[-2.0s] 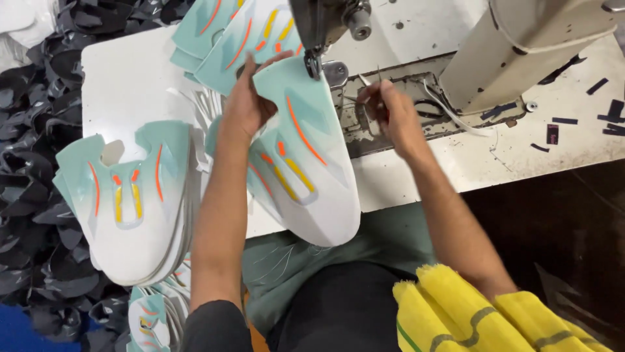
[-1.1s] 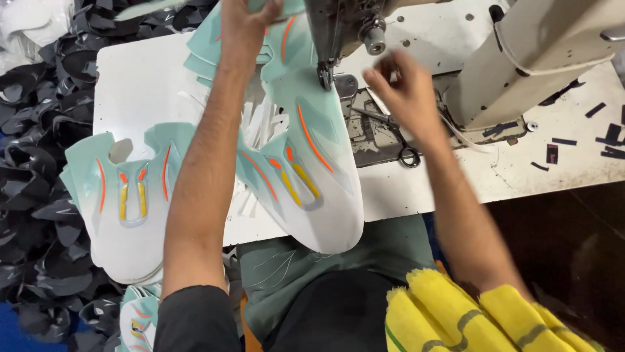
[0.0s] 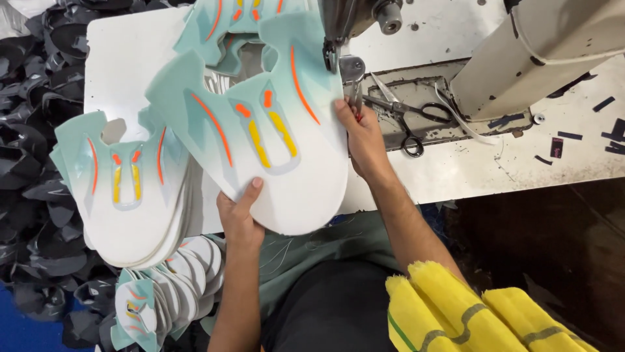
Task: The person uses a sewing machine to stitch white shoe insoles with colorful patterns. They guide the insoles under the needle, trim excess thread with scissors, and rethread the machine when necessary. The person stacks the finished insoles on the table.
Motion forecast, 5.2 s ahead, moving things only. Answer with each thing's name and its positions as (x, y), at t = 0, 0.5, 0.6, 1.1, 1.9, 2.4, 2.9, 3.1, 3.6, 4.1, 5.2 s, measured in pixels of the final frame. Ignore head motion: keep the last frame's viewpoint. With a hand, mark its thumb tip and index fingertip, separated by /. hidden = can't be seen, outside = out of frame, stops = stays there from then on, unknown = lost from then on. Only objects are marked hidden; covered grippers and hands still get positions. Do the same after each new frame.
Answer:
mint and white shoe piece: (262, 125) (258, 86) (255, 81) (248, 49) (207, 66) (252, 130) (261, 117) (259, 105) (254, 71) (247, 38) (273, 29)
red-handled thread snips: (355, 104) (354, 100) (352, 100) (352, 97) (350, 103) (358, 99) (361, 97) (360, 97) (358, 100) (360, 101) (352, 148)
left hand: (259, 181)/(247, 161) (253, 143)/(242, 126) (252, 137)/(242, 121) (248, 100)/(237, 85) (267, 121)/(256, 106) (197, 186)/(236, 151) (301, 189)/(264, 148) (301, 176)/(262, 138) (299, 138)/(254, 102) (298, 92)/(244, 60) (133, 202)/(69, 219)
right hand: (339, 103)/(326, 109) (338, 96)/(326, 104) (338, 95)/(326, 102) (336, 92)/(331, 108) (330, 99)/(333, 115) (333, 102)/(335, 112) (339, 96)/(330, 91) (338, 97)/(329, 95) (336, 96)/(329, 101) (337, 98)/(330, 101) (335, 147)/(330, 154)

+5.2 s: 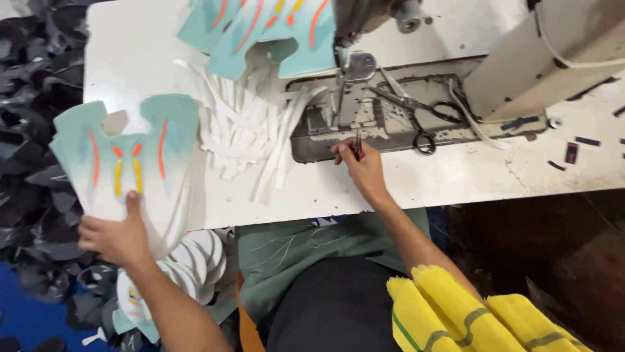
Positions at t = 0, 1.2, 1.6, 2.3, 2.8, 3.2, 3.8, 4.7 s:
mint and white shoe piece: (276, 24) (276, 24) (276, 24) (276, 24) (276, 24) outside (282, 0) outside
mint and white shoe piece: (127, 170) (277, 193) (280, 184) (282, 153) (297, 147) (304, 148) (304, 148) (265, 128)
red-handled thread snips: (358, 147) (374, 112) (364, 89) (367, 102) (369, 107) hidden hidden (358, 130)
left hand: (135, 196)/(70, 211) (261, 244)/(246, 214) (276, 243)/(263, 214) (266, 206)/(231, 186) (272, 66)/(265, 49) (307, 19)/outside outside (254, 188)/(244, 164)
right hand: (342, 145)/(336, 152) (356, 106)/(346, 121) (341, 85)/(350, 112) (345, 96)/(339, 110) (350, 105)/(344, 122) (374, 41)/(399, 36) (374, 31)/(391, 22) (336, 130)/(325, 139)

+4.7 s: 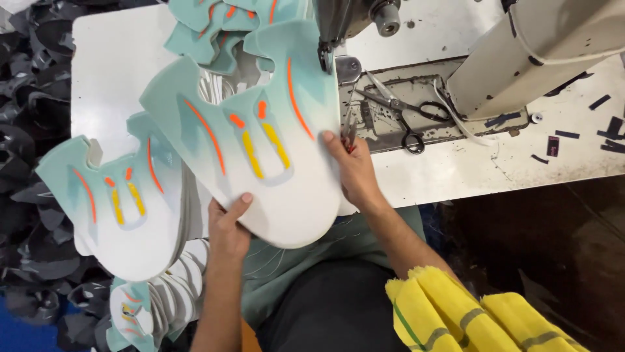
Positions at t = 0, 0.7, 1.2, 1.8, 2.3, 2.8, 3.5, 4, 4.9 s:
mint and white shoe piece: (257, 137) (253, 80) (248, 46) (215, 44) (203, 95) (240, 129) (252, 97) (250, 59) (246, 23)
red-handled thread snips: (349, 135) (351, 102) (349, 97) (350, 94) (345, 109) (349, 99) (351, 99) (352, 103) (364, 98)
left hand: (248, 196)/(238, 172) (244, 135)/(236, 118) (242, 96)/(235, 84) (237, 108)/(228, 91) (271, 162)/(257, 148) (248, 208)/(224, 152) (292, 165)/(241, 125) (292, 121)/(235, 88) (287, 52)/(229, 26)
right hand: (327, 136)/(317, 145) (331, 99)/(319, 107) (330, 91)/(327, 107) (328, 90)/(336, 108) (316, 112)/(326, 129) (328, 99)/(324, 108) (331, 97)/(320, 101) (331, 99)/(327, 110) (339, 93)/(328, 100)

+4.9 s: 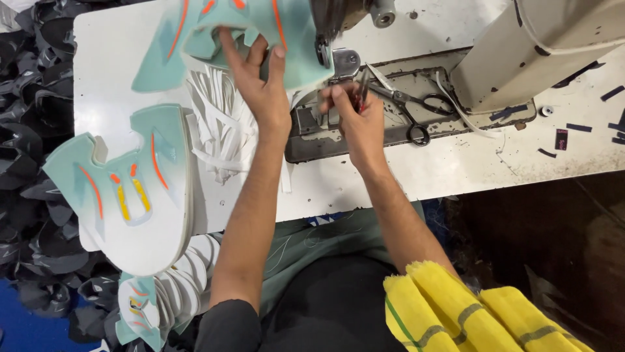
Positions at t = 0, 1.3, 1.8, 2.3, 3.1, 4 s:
mint and white shoe piece: (239, 20) (264, 23) stops
red-handled thread snips: (361, 94) hidden hidden hidden (327, 137) (357, 164)
black roller presser foot: (323, 53) (323, 53) (307, 36) (301, 36) (254, 54) (254, 54)
left hand: (282, 48)/(223, 23) (311, 177)/(294, 155) (329, 66)/(314, 39) (335, 53)/(323, 41) (293, 95)/(289, 97) (357, 95)/(354, 106)
right hand: (336, 89)/(325, 96) outside unknown

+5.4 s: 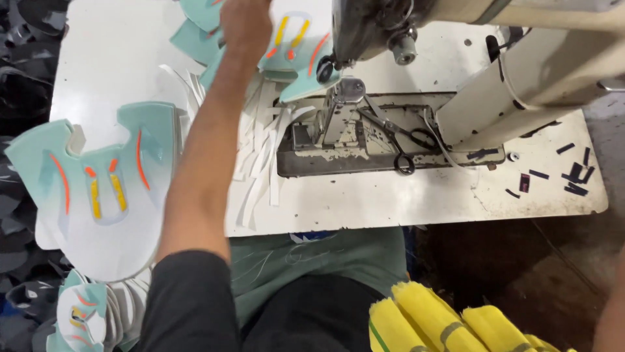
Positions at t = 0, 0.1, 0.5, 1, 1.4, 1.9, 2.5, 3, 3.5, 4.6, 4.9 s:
mint and white shoe piece: (285, 41) (285, 41) (285, 41) (287, 41) (272, 63) stops
red-handled thread snips: hidden hidden hidden (377, 140) (374, 144) (396, 189) (448, 259) (501, 269) (504, 239) hidden hidden
white sewing thread: hidden hidden hidden (353, 113) (351, 114) (371, 191) (388, 257) (444, 267) hidden (318, 147) (317, 74)
left hand: (265, 8)/(266, 10) (245, 46)/(243, 48) (311, 214)/(316, 212) (303, 86)/(305, 68) (319, 79)/(313, 61) (360, 175)/(358, 175) (339, 215)/(346, 217) (351, 185)/(353, 186) (330, 202)/(329, 200) (314, 151)/(312, 146) (315, 81)/(311, 74)

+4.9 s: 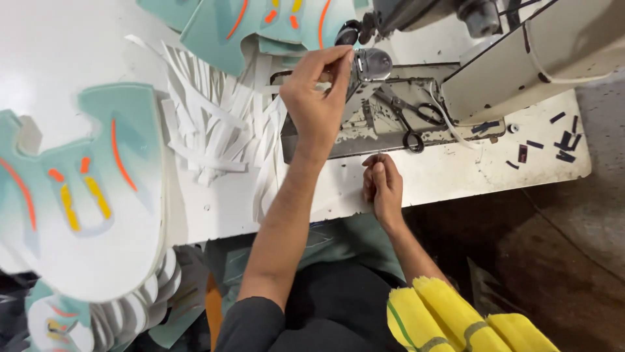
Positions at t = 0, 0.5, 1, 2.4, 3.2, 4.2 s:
red-handled thread snips: hidden (375, 153) (373, 154) (375, 159) (410, 65) (473, 66)
white sewing thread: (353, 49) (355, 52) (350, 54) (354, 52) (365, 59) (403, 59)
left hand: (350, 57)/(347, 49) (346, 67)/(340, 56) (346, 68)/(339, 57) (353, 67)/(343, 55) (353, 69)/(344, 56) (334, 83)/(340, 73)
right hand: (380, 163)/(366, 166) (373, 163)/(362, 165) (370, 162)/(361, 166) (371, 161)/(364, 163) (375, 61)/(383, 61) (463, 49)/(459, 56)

